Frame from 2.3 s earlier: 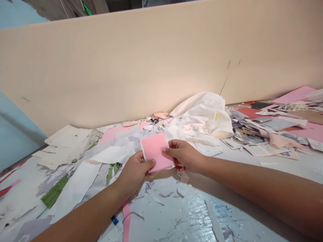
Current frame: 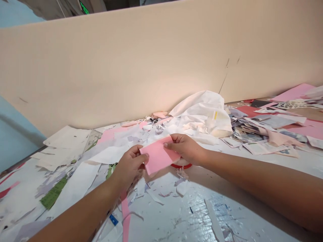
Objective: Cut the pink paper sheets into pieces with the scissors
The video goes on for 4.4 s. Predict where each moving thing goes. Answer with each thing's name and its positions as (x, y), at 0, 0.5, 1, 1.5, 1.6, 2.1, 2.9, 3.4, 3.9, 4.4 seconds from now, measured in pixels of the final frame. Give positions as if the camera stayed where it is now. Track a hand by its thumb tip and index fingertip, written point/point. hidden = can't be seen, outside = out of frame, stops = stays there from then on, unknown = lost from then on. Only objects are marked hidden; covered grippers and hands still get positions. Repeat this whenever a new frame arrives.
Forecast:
small stack of pink paper sheets: (160, 155) (158, 155) (166, 176) (158, 155) (156, 156) (148, 151) (142, 149) (139, 147) (122, 136) (124, 136)
scissors with red and yellow handles: (180, 165) (180, 165) (180, 165) (180, 165) (180, 165) (170, 155) (180, 148) (180, 132) (166, 145) (166, 147)
left hand: (151, 154)/(149, 154) (152, 155)/(152, 148) (156, 167)/(160, 162) (157, 157)/(158, 151) (157, 157)/(158, 155) (151, 153)/(146, 157) unknown
right hand: (164, 145)/(163, 144) (165, 146)/(166, 144) (168, 161)/(167, 160) (163, 148)/(166, 150) (163, 147)/(166, 150) (176, 155)/(176, 152) (192, 152)/(191, 148) (179, 142)/(185, 140) (167, 154)/(176, 154) (166, 157)/(177, 158)

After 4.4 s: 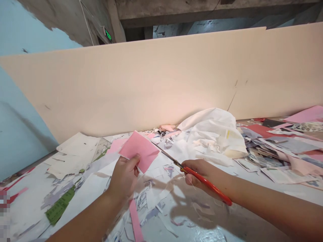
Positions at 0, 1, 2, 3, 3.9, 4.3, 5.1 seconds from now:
small stack of pink paper sheets: (139, 151) (142, 152) (141, 152) (139, 151) (151, 160) stops
left hand: (141, 153)/(135, 164) (141, 155)/(133, 174) (141, 154)/(129, 174) (141, 153)/(130, 169) (150, 160)/(139, 183) (150, 160)/(136, 182) (150, 162)/(138, 173)
right hand: (183, 178)/(192, 180) (179, 176)/(190, 181) (182, 179)/(192, 183) (184, 184)/(184, 185) (182, 181)/(186, 184) (182, 179)/(187, 185) (184, 185)/(191, 186)

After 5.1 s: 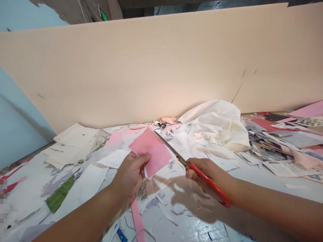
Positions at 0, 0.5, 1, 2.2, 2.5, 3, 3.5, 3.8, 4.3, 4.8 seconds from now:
small stack of pink paper sheets: (150, 152) (150, 151) (155, 156) (157, 158) (158, 159) (161, 161) (178, 188) (179, 180) (178, 189) (173, 172)
scissors with red and yellow handles: (189, 165) (188, 165) (188, 166) (189, 166) (190, 167) (191, 154) (198, 155) (202, 153) (198, 158) (196, 161)
left hand: (150, 153)/(137, 164) (150, 153)/(137, 166) (153, 156)/(141, 171) (156, 157)/(144, 173) (155, 158)/(146, 172) (158, 161)/(148, 173) (173, 185)/(176, 167) (177, 181)/(177, 169) (173, 189)/(179, 170) (172, 180)/(177, 172)
right hand: (185, 177)/(193, 178) (185, 180)/(185, 176) (184, 176)/(190, 179) (182, 173)/(193, 178) (183, 174)/(194, 180) (189, 160)/(193, 172) (185, 171)/(195, 175) (187, 166)/(197, 169) (187, 180)/(189, 182) (182, 194)/(181, 185)

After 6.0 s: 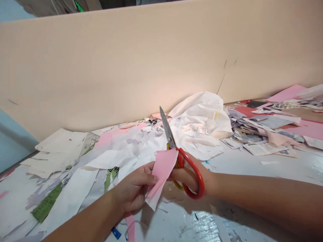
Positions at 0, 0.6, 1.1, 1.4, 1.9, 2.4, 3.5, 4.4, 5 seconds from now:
small stack of pink paper sheets: (162, 175) (156, 158) (158, 170) (160, 188) (159, 180) (160, 168) (161, 165) (157, 160) (156, 160)
scissors with red and yellow handles: (176, 151) (183, 143) (177, 150) (170, 160) (172, 153) (181, 144) (182, 142) (180, 144) (176, 148)
left hand: (161, 182)/(167, 171) (155, 160)/(154, 153) (150, 161)/(153, 158) (154, 175)/(154, 170) (154, 169)/(150, 170) (152, 161)/(152, 151) (152, 157)/(158, 157) (156, 166)/(158, 154) (154, 164)/(155, 155)
right hand: (169, 178)/(172, 176) (171, 154)/(179, 153) (174, 171)/(177, 162) (177, 179)/(175, 168) (171, 170)/(175, 160) (171, 159)/(180, 155) (173, 157)/(179, 151) (170, 157)/(177, 152) (169, 157)/(177, 156)

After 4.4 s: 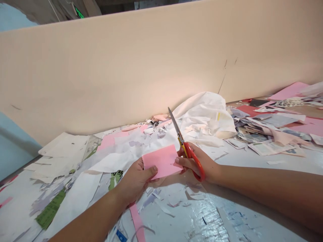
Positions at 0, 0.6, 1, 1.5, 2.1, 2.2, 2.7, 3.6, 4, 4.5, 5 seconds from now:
small stack of pink paper sheets: (162, 162) (161, 163) (163, 162) (163, 164) (166, 167) (166, 167) (163, 157) (152, 155) (140, 149) (134, 146) (135, 147)
scissors with red and yellow handles: (184, 145) (181, 149) (183, 148) (182, 149) (188, 143) (188, 142) (191, 141) (190, 137) (183, 132) (183, 136) (185, 141)
left hand: (162, 169)/(163, 156) (159, 167)/(159, 157) (159, 166)/(162, 156) (158, 165)/(160, 156) (160, 169)/(163, 160) (161, 169)/(164, 160) (168, 174)/(169, 169) (157, 161)/(163, 174) (145, 154)/(151, 164) (140, 149)/(145, 160) (142, 150)/(146, 162)
right hand: (175, 160)/(182, 154) (174, 159)/(182, 158) (175, 160)/(183, 157) (175, 162)/(183, 158) (178, 157)/(186, 153) (179, 157)/(186, 153) (175, 150)/(188, 151) (183, 139)/(181, 144) (179, 144)/(183, 139) (185, 148)/(189, 142) (188, 155)/(194, 148)

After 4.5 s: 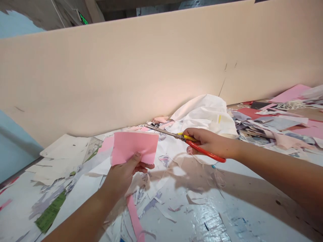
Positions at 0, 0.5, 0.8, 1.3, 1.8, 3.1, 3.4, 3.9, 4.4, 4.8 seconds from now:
small stack of pink paper sheets: (134, 149) (136, 150) (138, 151) (137, 151) (137, 151) (137, 151) (135, 150) (140, 153) stops
scissors with red and yellow handles: (184, 138) (186, 143) (186, 144) (187, 144) (187, 144) (187, 143) (188, 145) stops
left hand: (141, 152)/(145, 163) (143, 153)/(147, 165) (145, 153)/(148, 168) (144, 155)/(147, 168) (144, 154)/(147, 167) (144, 153)/(148, 166) (142, 154)/(146, 167) (146, 156)/(150, 171) stops
right hand: (186, 152)/(189, 145) (189, 159)/(195, 151) (188, 159)/(195, 151) (187, 157)/(196, 151) (186, 155)/(195, 153) (189, 157)/(194, 154) (190, 160)/(193, 156) (190, 159)/(189, 157) (188, 158)/(197, 158) (186, 157)/(196, 158)

